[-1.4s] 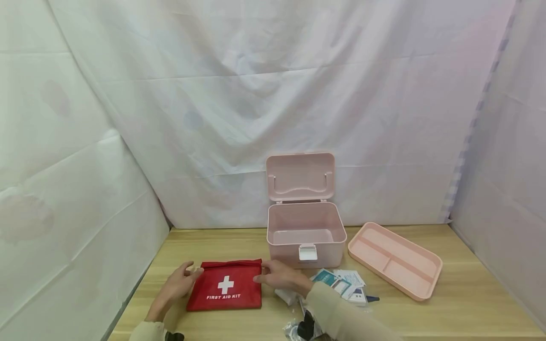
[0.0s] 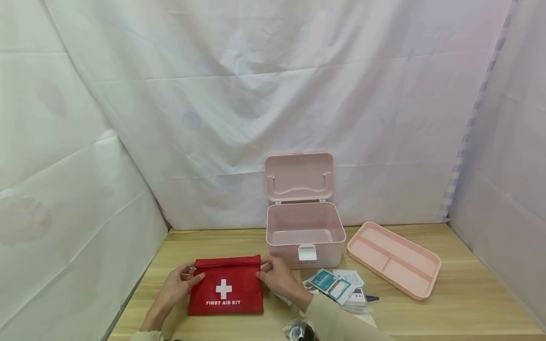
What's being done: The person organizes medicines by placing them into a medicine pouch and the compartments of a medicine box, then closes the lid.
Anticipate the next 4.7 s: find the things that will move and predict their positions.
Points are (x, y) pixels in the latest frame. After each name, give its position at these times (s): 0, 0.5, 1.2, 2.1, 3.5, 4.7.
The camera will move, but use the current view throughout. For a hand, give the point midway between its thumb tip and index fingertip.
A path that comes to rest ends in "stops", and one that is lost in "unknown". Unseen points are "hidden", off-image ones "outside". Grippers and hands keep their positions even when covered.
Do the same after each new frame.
red first aid pouch: (225, 285) (232, 281) (240, 279) (234, 281) (239, 278) (244, 276)
left hand: (199, 270) (205, 265) (213, 261) (217, 274) (228, 276) (230, 274)
right hand: (255, 273) (263, 273) (271, 272) (245, 281) (234, 299) (236, 317)

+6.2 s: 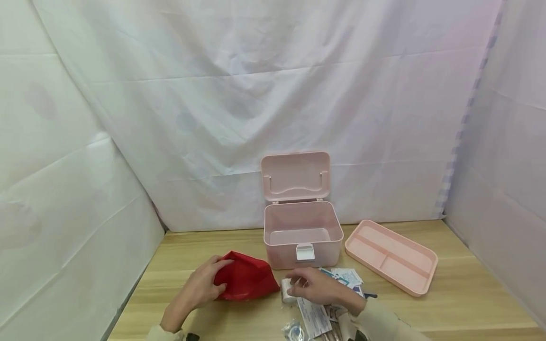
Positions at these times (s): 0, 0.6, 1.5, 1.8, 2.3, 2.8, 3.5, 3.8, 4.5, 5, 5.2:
red first aid pouch: (246, 278) (245, 278) (246, 278) (246, 278) (246, 278) (246, 277) (242, 281) (239, 284) stops
white gauze roll: (288, 291) (287, 290) (286, 288) (284, 286) (283, 285) (280, 270) (254, 263) (245, 269) (238, 266) (237, 270) (234, 274)
right hand: (285, 288) (293, 290) (283, 285) (282, 285) (281, 281) (277, 264) (250, 259) (240, 266) (233, 265) (237, 275) (238, 280)

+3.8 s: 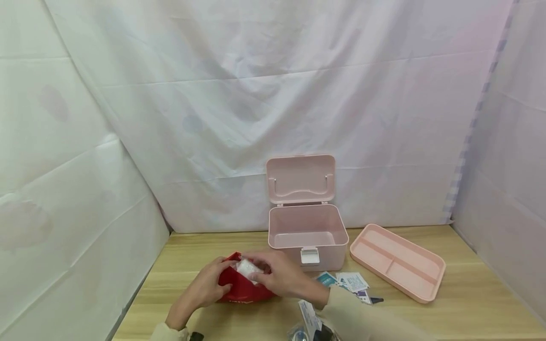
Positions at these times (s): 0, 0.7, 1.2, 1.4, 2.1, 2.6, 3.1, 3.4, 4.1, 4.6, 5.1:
red first aid pouch: (243, 286) (240, 285) (240, 286) (240, 285) (240, 272) (242, 270) (239, 278) (244, 279) (251, 278) stops
white gauze roll: (249, 271) (242, 268) (241, 272) (238, 276) (239, 279) (242, 286) (245, 292) stops
right hand: (244, 268) (237, 267) (241, 277) (242, 282) (243, 290) (242, 300) (246, 291) (254, 284) (301, 294) (316, 295) (314, 302)

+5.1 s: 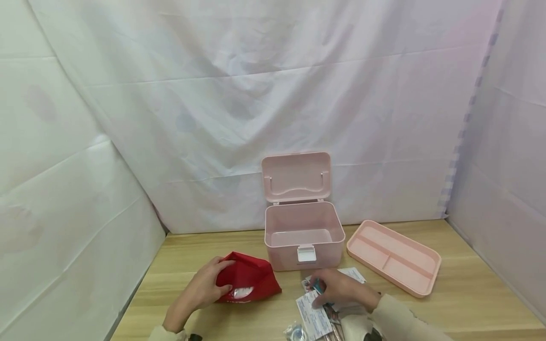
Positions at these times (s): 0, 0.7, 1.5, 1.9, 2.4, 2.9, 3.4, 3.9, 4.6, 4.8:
white printed packet: (314, 314) (314, 312) (312, 299) (311, 296) (306, 290) (292, 275) (277, 265) (260, 259) (243, 272) (239, 276)
right hand: (311, 300) (311, 301) (309, 291) (309, 290) (305, 282) (295, 269) (281, 258) (265, 250) (245, 270) (241, 273)

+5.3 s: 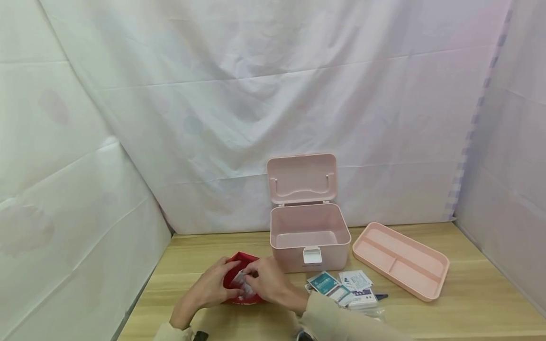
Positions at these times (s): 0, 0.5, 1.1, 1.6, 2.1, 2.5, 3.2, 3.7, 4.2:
red first aid pouch: (244, 279) (244, 278) (243, 277) (245, 276) (243, 275) (244, 275) (247, 277) (255, 277) (256, 277)
white printed packet: (242, 281) (241, 281) (241, 284) (243, 284) (244, 288) (243, 289) (248, 289) (253, 287) (253, 287)
right hand: (242, 279) (241, 281) (245, 286) (252, 285) (250, 280) (251, 294) (256, 284) (299, 275) (327, 274)

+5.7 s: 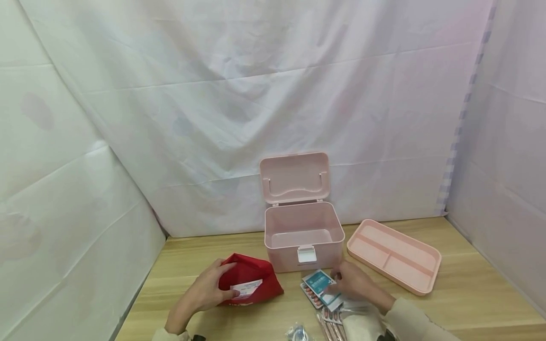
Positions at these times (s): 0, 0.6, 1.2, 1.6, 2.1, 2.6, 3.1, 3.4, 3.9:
teal and white packet: (324, 289) (324, 290) (322, 289) (322, 288) (319, 291) (303, 282) (283, 260) (266, 252) (248, 259)
right hand: (329, 290) (328, 293) (325, 288) (326, 286) (321, 284) (310, 275) (292, 256) (273, 251) (255, 260)

